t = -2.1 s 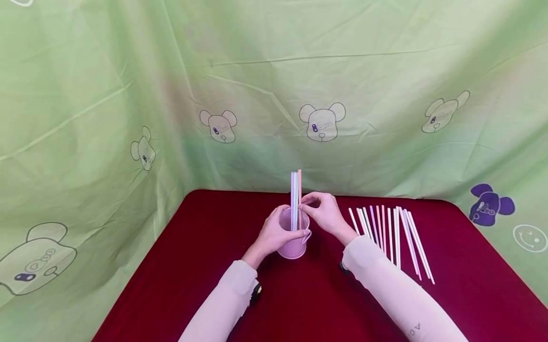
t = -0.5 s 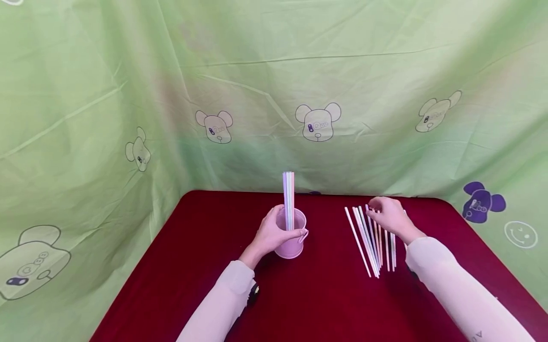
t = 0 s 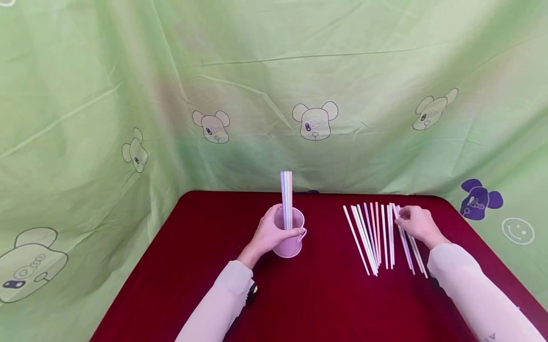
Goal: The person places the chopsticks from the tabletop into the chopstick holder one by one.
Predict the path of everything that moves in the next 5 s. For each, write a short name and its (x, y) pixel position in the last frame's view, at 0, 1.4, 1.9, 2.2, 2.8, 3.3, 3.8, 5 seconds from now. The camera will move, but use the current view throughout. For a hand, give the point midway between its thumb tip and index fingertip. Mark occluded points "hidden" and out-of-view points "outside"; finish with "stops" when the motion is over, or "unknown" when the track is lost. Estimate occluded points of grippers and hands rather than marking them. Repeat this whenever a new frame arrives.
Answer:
pale yellow chopstick: (414, 243) hidden (405, 229) (391, 222) (353, 195) (323, 176) (308, 185) (292, 205)

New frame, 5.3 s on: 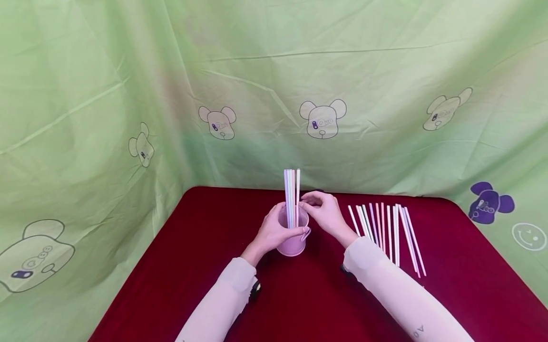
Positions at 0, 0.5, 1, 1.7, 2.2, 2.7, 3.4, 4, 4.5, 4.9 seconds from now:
pale pink chopstick: (415, 241) (415, 241) (415, 241) (415, 241) (417, 242) (421, 243) (386, 212) (347, 179) (324, 174) (311, 192)
right hand: (307, 202) (331, 206) (373, 214) (420, 225) (425, 233) (426, 234) (394, 203) (355, 171) (331, 168) (318, 186)

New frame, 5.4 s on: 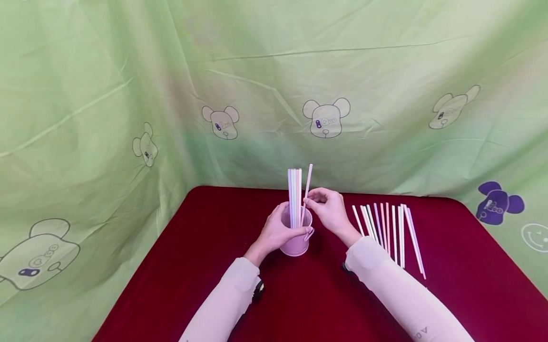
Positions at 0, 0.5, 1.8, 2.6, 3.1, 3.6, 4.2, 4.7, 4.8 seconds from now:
lavender chopstick: (416, 243) (416, 243) (416, 243) (416, 243) (422, 246) (424, 246) (398, 217) (364, 188) (356, 183)
right hand: (311, 198) (309, 204) (389, 219) (423, 228) (431, 234) (432, 237) (409, 205) (373, 177) (366, 172)

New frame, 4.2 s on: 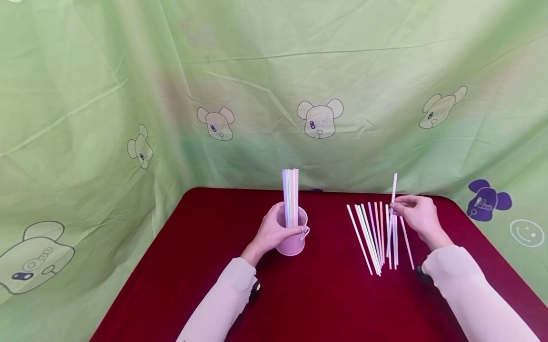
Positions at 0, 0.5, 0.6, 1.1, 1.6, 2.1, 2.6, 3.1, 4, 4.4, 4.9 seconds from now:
lavender chopstick: (391, 215) (357, 186) (350, 181) (323, 175) (313, 188) (305, 195) (298, 201) stops
right hand: (401, 203) (366, 176) (359, 171) (333, 166) (321, 182) (311, 192) (305, 200) (309, 201) (376, 211) (402, 216) (415, 226)

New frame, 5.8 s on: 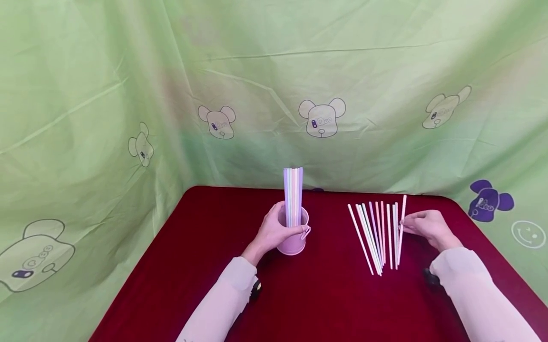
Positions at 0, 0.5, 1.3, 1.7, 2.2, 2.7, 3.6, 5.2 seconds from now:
pale pink chopstick: (402, 230) (368, 198) (322, 187) (323, 178) (319, 181) (307, 194) (300, 203) hidden
right hand: (409, 223) (377, 190) (332, 176) (331, 171) (327, 175) (312, 194) (322, 198) (410, 223)

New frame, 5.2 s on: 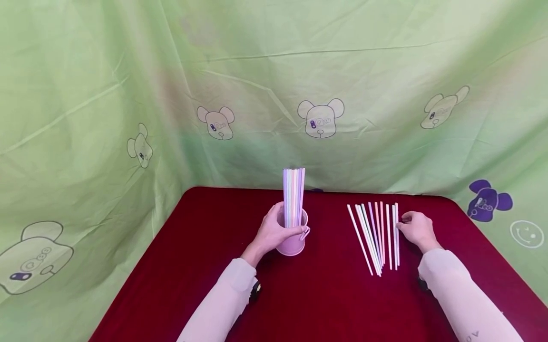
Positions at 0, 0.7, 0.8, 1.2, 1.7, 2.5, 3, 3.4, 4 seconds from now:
pale pink chopstick: (397, 235) (405, 240) (406, 240) (397, 225) (371, 196) (328, 173) (315, 189) (305, 199) (304, 202)

